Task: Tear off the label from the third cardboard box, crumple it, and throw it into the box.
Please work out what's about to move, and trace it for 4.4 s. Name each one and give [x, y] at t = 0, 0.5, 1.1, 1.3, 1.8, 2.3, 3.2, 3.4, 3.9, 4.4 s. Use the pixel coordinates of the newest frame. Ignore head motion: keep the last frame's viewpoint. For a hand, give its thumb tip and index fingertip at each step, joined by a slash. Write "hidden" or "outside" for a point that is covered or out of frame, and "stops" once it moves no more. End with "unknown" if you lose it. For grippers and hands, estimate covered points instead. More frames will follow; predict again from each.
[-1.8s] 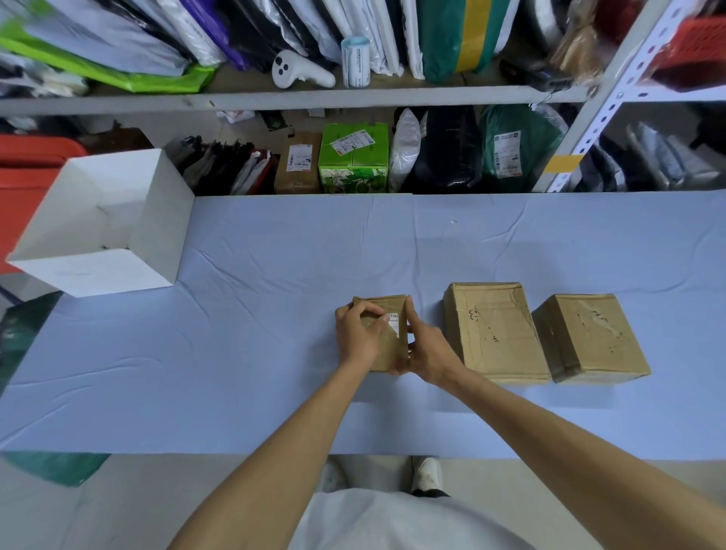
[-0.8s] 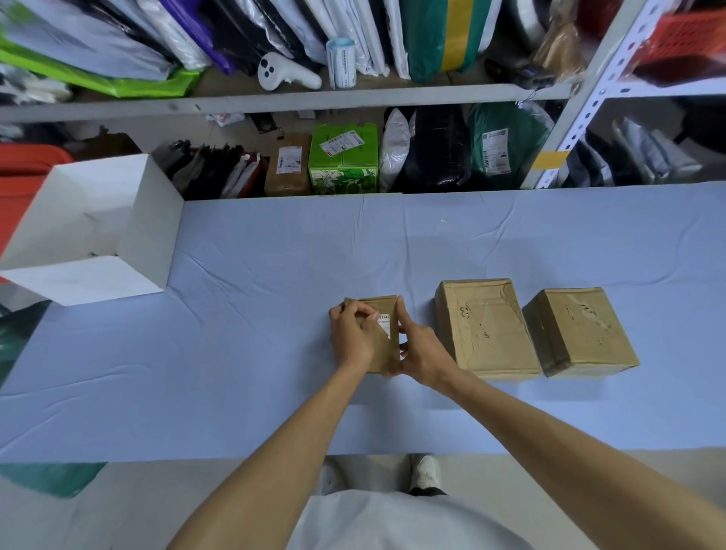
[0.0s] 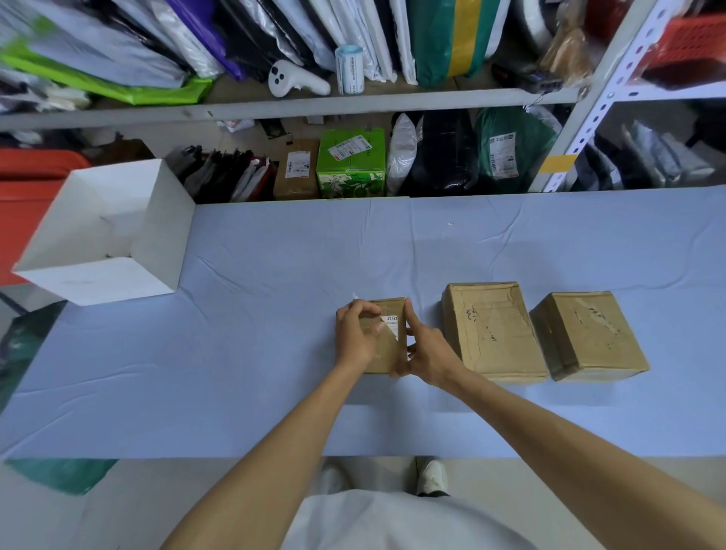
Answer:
white paper label: [389, 324] [390, 325] [391, 326] [391, 325] [390, 325] [390, 321] [367, 297] [353, 293] [340, 303] [346, 316]
left hand: [378, 327]/[379, 313] [379, 319]/[379, 318] [385, 321]/[381, 317] [382, 319]/[380, 318] [378, 318]/[378, 319] [382, 315]/[381, 316] [361, 300]/[360, 302] [345, 297]/[344, 299] [331, 305]/[326, 297] [363, 334]/[354, 307]
right hand: [392, 366]/[406, 292] [392, 368]/[406, 292] [393, 366]/[407, 291] [392, 365]/[407, 292] [392, 368]/[407, 293] [390, 360]/[408, 295] [394, 368]/[400, 304] [394, 364]/[398, 306] [392, 362]/[396, 304] [392, 358]/[400, 297]

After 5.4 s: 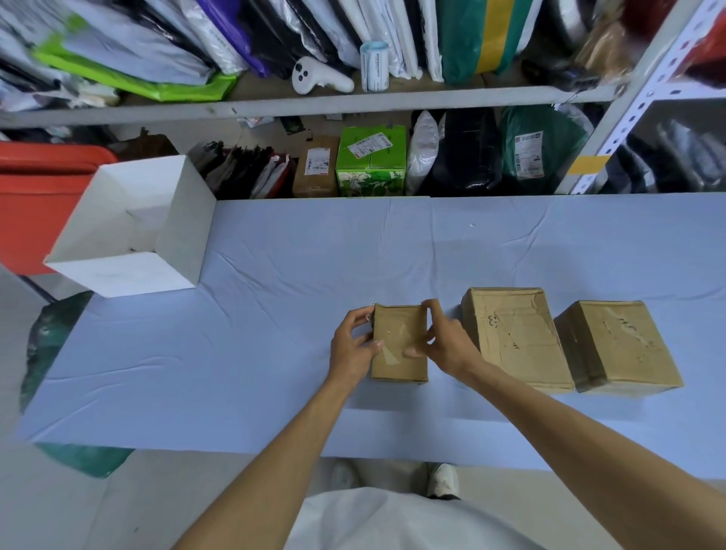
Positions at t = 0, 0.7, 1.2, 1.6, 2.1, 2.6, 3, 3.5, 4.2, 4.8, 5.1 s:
white paper label: [369, 322] [371, 317] [372, 313] [374, 288] [395, 290] [408, 291] [406, 297] [409, 297] [404, 287] [402, 284] [400, 282]
left hand: [380, 346]/[374, 312] [384, 351]/[373, 316] [386, 342]/[376, 302] [383, 307]/[359, 269] [393, 299]/[385, 283] [403, 286]/[404, 285] [400, 290]/[401, 286] [414, 297]/[403, 288] [410, 293]/[403, 290] [395, 285]/[399, 281] [399, 286]/[396, 279]
right hand: [404, 351]/[421, 315] [390, 331]/[422, 311] [418, 303]/[435, 295] [404, 299]/[415, 289] [403, 292]/[406, 285] [418, 287]/[420, 298] [416, 293]/[414, 293] [414, 287]/[415, 289] [414, 287]/[408, 283] [403, 285]/[404, 280] [400, 285]/[401, 279]

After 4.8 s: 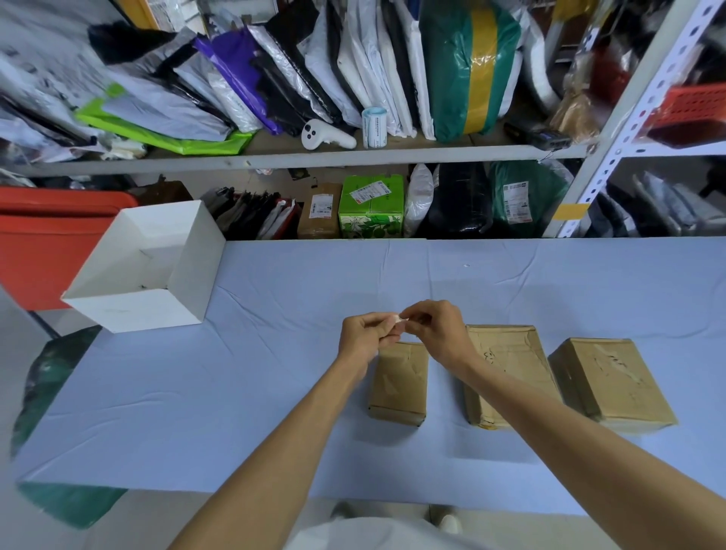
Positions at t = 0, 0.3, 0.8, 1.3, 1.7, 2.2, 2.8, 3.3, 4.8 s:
white paper label: [400, 320] [398, 318] [401, 316] [408, 312] [413, 302] [397, 306] [259, 337] hidden hidden
left hand: [393, 321]/[397, 318] [398, 322]/[395, 315] [401, 319]/[402, 315] [407, 311]/[405, 310] [413, 301]/[405, 301] [393, 306]/[390, 306] [263, 335]/[252, 343] [144, 347]/[139, 340] [99, 256]/[109, 253]
right hand: [402, 321]/[402, 316] [399, 321]/[399, 315] [404, 317]/[404, 317] [419, 313]/[412, 311] [421, 303]/[415, 289] [403, 306]/[403, 306] [268, 341]/[266, 335] [164, 334]/[161, 329] [140, 234]/[137, 241]

